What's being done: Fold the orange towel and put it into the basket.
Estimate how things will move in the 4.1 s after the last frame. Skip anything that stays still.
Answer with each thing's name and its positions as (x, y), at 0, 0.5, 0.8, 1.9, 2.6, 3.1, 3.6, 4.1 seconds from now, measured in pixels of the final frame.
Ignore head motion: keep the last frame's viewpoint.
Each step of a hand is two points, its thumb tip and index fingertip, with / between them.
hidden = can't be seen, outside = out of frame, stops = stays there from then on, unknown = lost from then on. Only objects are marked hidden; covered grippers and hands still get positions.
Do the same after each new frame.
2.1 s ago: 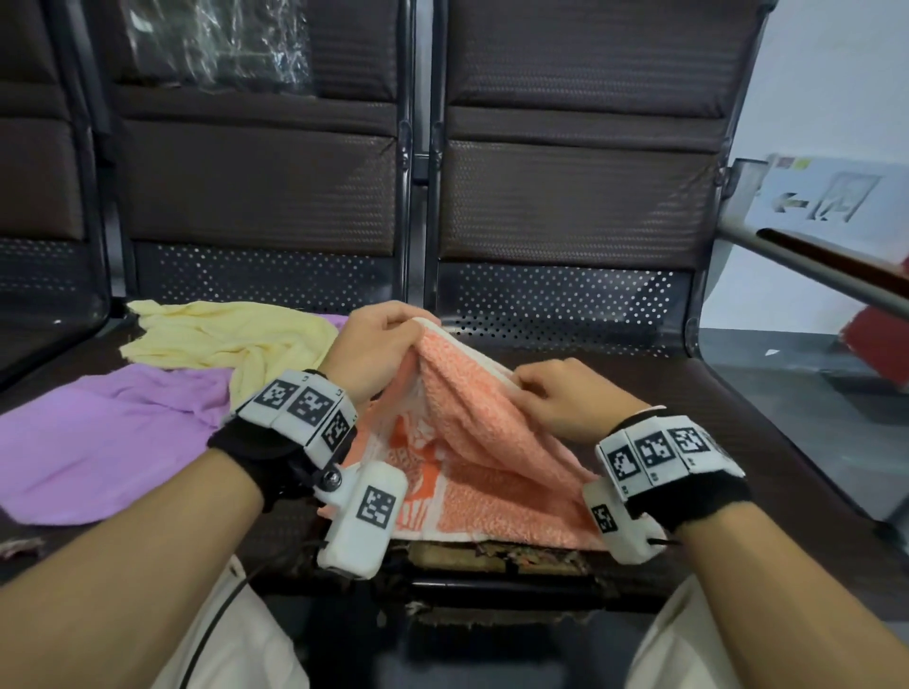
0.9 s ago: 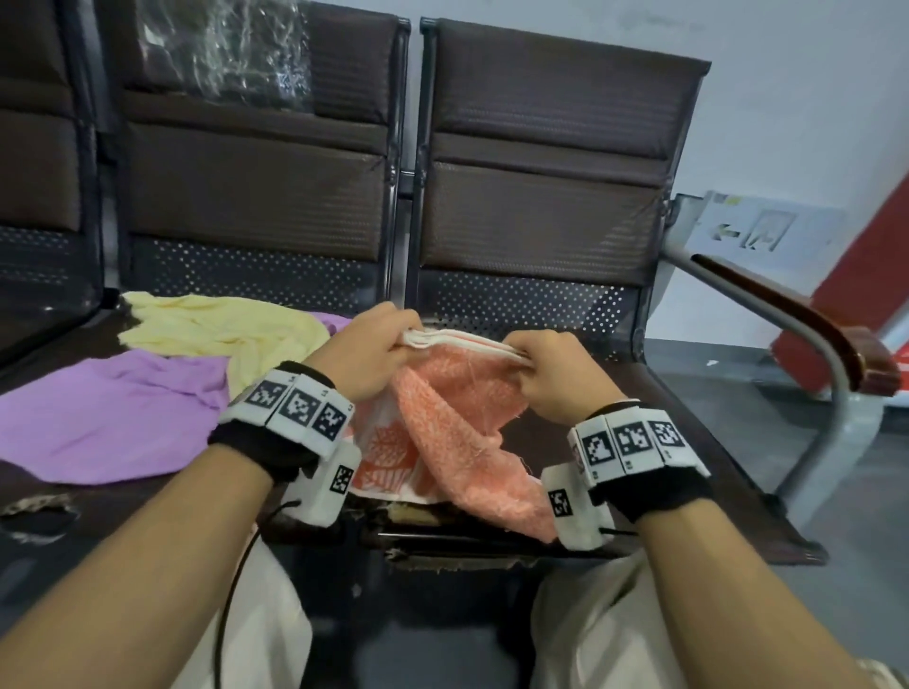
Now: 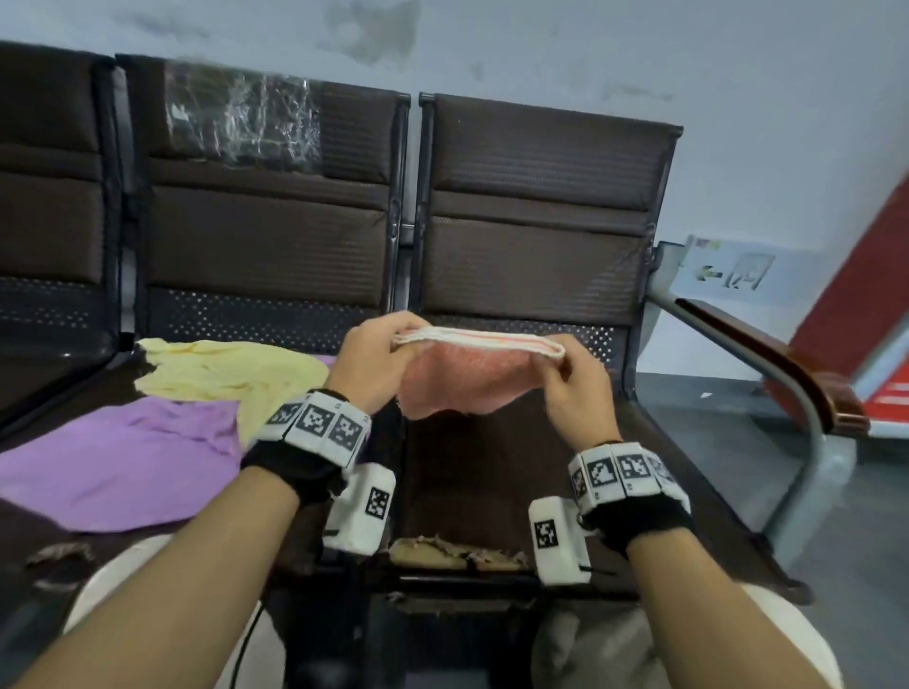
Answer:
orange towel: (473, 372) (472, 523) (462, 478) (456, 479) (450, 481) (446, 476) (541, 406) outside
left hand: (426, 345)/(436, 343) (438, 485)/(439, 491) (433, 424)/(425, 420) (426, 529)/(428, 504) (411, 475)/(411, 458) (444, 468)/(436, 424) (515, 421)/(514, 393) (847, 600)/(839, 599)
right hand: (536, 359)/(531, 355) (498, 565)/(502, 522) (498, 468)/(507, 475) (493, 499)/(491, 504) (480, 461)/(497, 464) (470, 446)/(487, 446) (562, 372)/(578, 332) outside

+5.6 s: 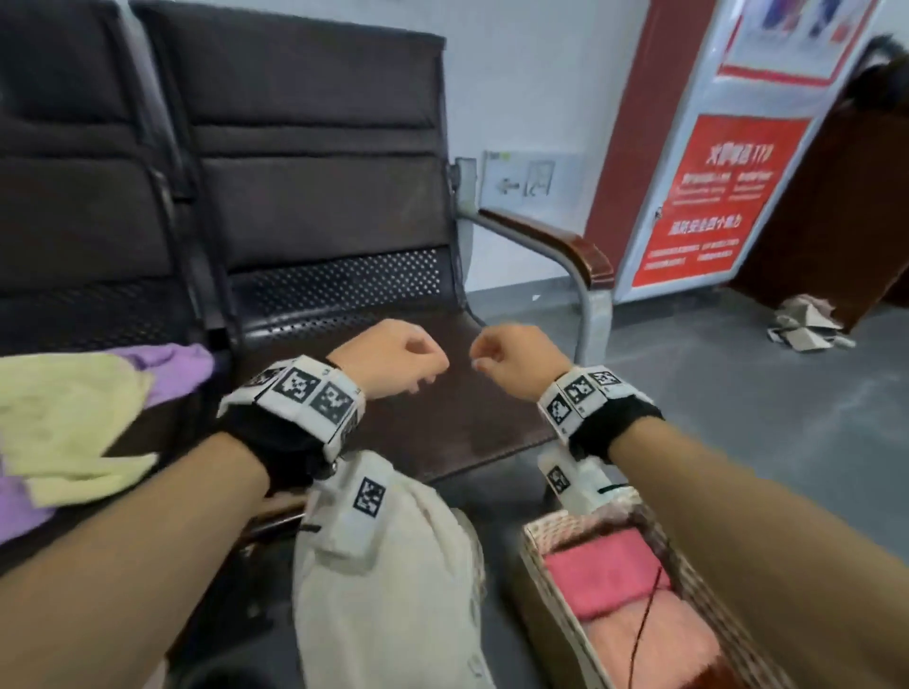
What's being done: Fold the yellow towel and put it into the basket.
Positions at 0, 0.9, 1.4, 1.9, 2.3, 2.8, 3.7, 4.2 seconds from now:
yellow towel: (68, 419) outside (27, 378) (241, 364) (264, 350) (291, 359) (262, 428) (234, 403)
left hand: (440, 357)/(442, 366) outside (85, 397)/(79, 400) (201, 324)/(205, 327) (213, 357)/(198, 368) (237, 318)/(234, 347) (234, 427)/(216, 433) (202, 334)/(219, 346)
right hand: (470, 361)/(466, 357) (85, 489)/(94, 471) (136, 322)/(137, 330) (214, 321)/(232, 313) (275, 278)/(263, 288) (335, 268)/(331, 285) (269, 360)/(272, 363) (223, 362)/(232, 373)

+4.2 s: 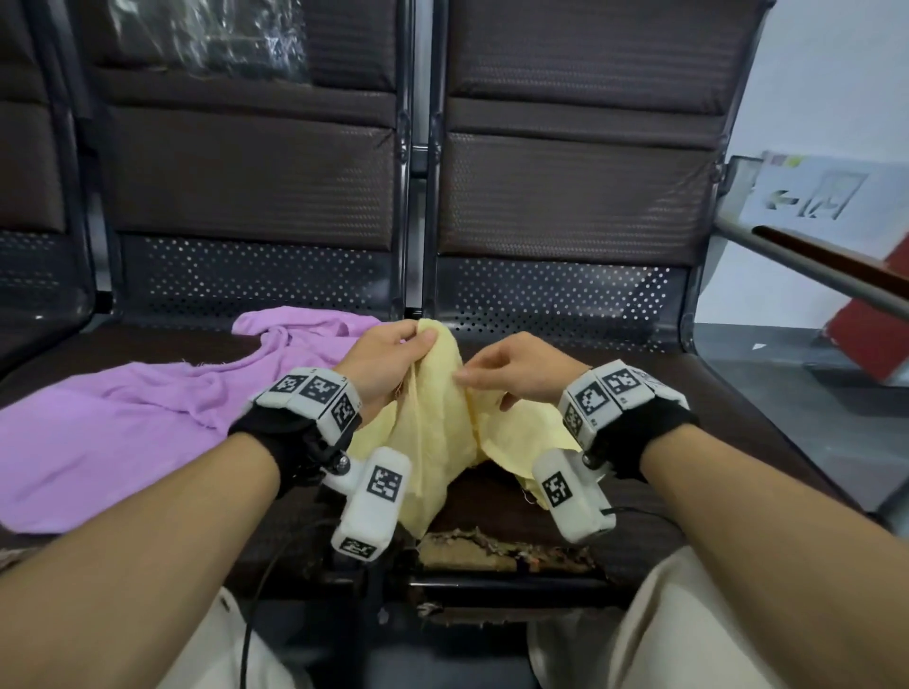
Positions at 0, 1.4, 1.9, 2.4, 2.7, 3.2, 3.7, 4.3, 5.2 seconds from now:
yellow towel: (452, 423) (475, 377) (472, 379) (470, 397) (475, 396) (472, 390) (443, 407) (466, 398) (454, 361)
left hand: (435, 331)/(444, 346) (433, 282)/(419, 234) (436, 299)/(414, 249) (448, 309)/(461, 313) (461, 303)/(472, 318) (404, 273)/(428, 286) (323, 302)/(344, 299) (337, 259)/(363, 258) (257, 194)/(276, 188)
right hand: (451, 371)/(452, 383) (502, 295)/(494, 293) (475, 286)/(472, 290) (464, 306)/(469, 313) (465, 312)/(476, 320) (486, 320)/(523, 354) (569, 401)/(584, 400) (584, 319)/(596, 331) (634, 247)/(637, 258)

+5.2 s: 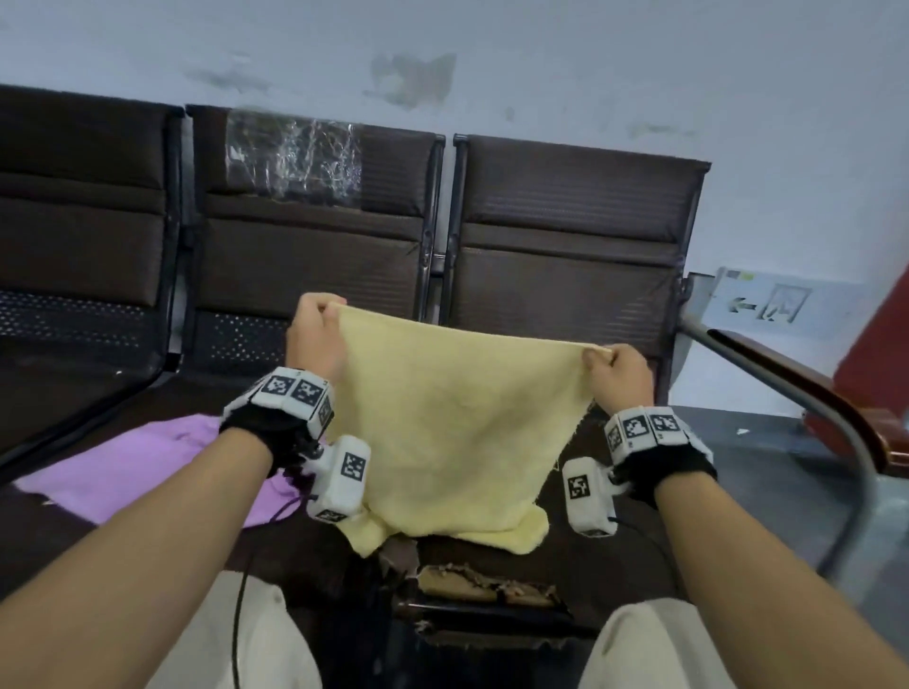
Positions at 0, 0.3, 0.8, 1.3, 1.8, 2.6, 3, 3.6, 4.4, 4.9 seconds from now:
yellow towel: (454, 426) (456, 452) (457, 467) (460, 472) (463, 477) (454, 476) (467, 484) (462, 439) (517, 495) (497, 530)
left hand: (332, 308)/(343, 303) (381, 354)/(389, 348) (429, 371)/(435, 370) (458, 398)/(463, 394) (467, 398)/(471, 407) (422, 388)/(440, 391) (465, 429)/(463, 413) (439, 348)/(434, 355) (478, 467)/(476, 470) (465, 463)/(468, 465)
right hand: (586, 351)/(590, 359) (566, 387)/(568, 377) (505, 411)/(495, 411) (466, 409)/(467, 417) (464, 411)/(484, 402) (480, 454)/(485, 436) (509, 450)/(516, 443) (530, 381)/(517, 381) (576, 491)/(567, 488) (549, 532)/(555, 529)

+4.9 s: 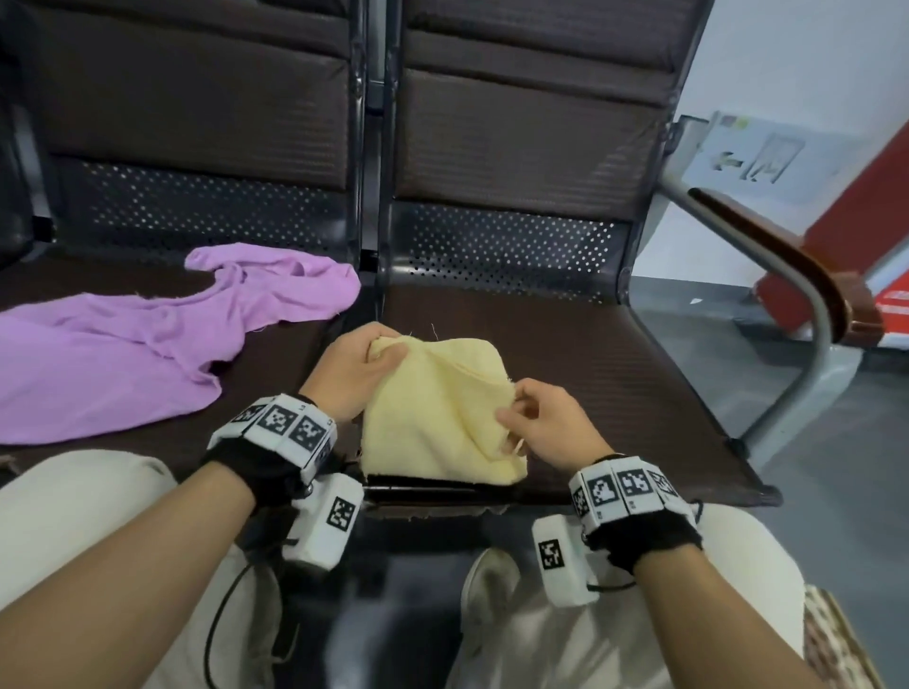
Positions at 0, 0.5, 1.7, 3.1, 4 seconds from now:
yellow towel: (440, 412) (445, 394) (431, 394) (723, 409) outside
left hand: (403, 343)/(408, 345) (406, 336)/(391, 317) (390, 370)/(392, 367) (754, 386)/(741, 343) outside
right hand: (496, 411)/(502, 407) (497, 365)/(501, 350) (471, 382)/(484, 371) (864, 409)/(860, 331) outside

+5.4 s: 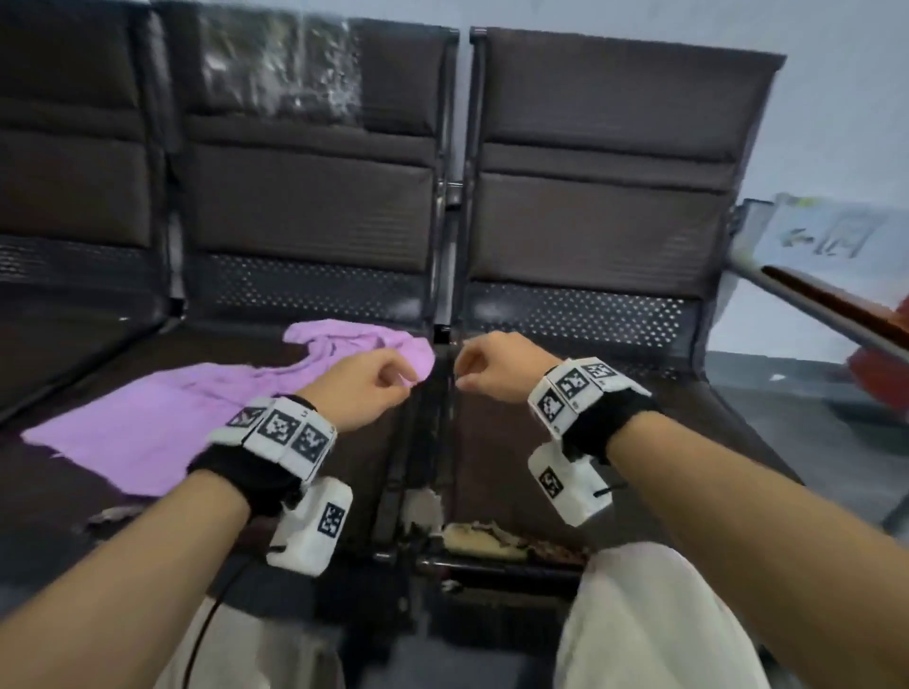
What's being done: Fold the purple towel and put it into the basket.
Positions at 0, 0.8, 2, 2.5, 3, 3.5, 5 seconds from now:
purple towel: (199, 405) (231, 388) (532, 415) (482, 390) (479, 381) (468, 446) (507, 457)
left hand: (400, 393)/(410, 382) (280, 467)/(282, 459) (548, 389)/(541, 388) (485, 318)/(494, 331) (411, 278)/(428, 288) (442, 368)/(420, 379) (488, 352)/(503, 358)
right hand: (454, 384)/(451, 378) (327, 404)/(323, 401) (556, 351)/(553, 359) (504, 411)/(493, 391) (556, 324)/(557, 332) (529, 452)/(520, 430) (569, 460)/(559, 427)

